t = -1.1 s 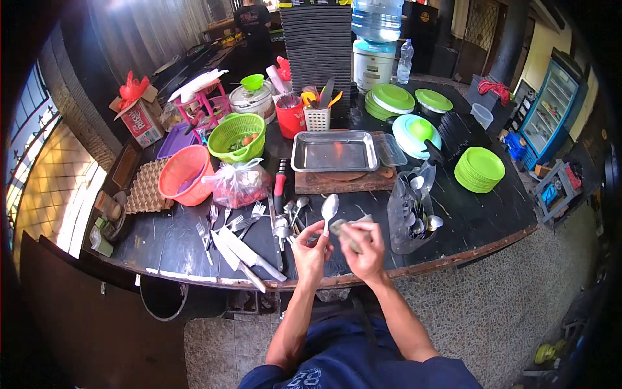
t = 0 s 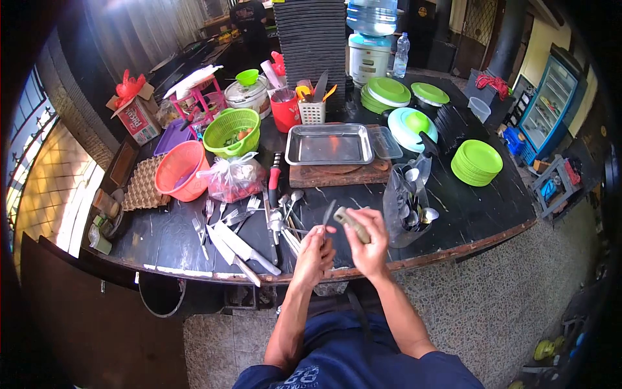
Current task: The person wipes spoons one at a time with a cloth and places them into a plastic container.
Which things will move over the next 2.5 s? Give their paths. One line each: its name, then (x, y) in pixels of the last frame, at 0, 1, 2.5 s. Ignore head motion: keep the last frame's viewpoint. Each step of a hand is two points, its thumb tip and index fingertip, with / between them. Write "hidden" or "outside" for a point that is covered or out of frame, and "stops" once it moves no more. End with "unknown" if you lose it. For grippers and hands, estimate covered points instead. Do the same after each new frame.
grey-brown wiping cloth: (353, 225) (326, 235) (340, 262)
left hand: (320, 227)/(332, 230) (324, 238)/(331, 249) (330, 220)/(334, 224)
right hand: (348, 225)/(351, 211) (328, 237)/(323, 225) (331, 264)/(336, 252)

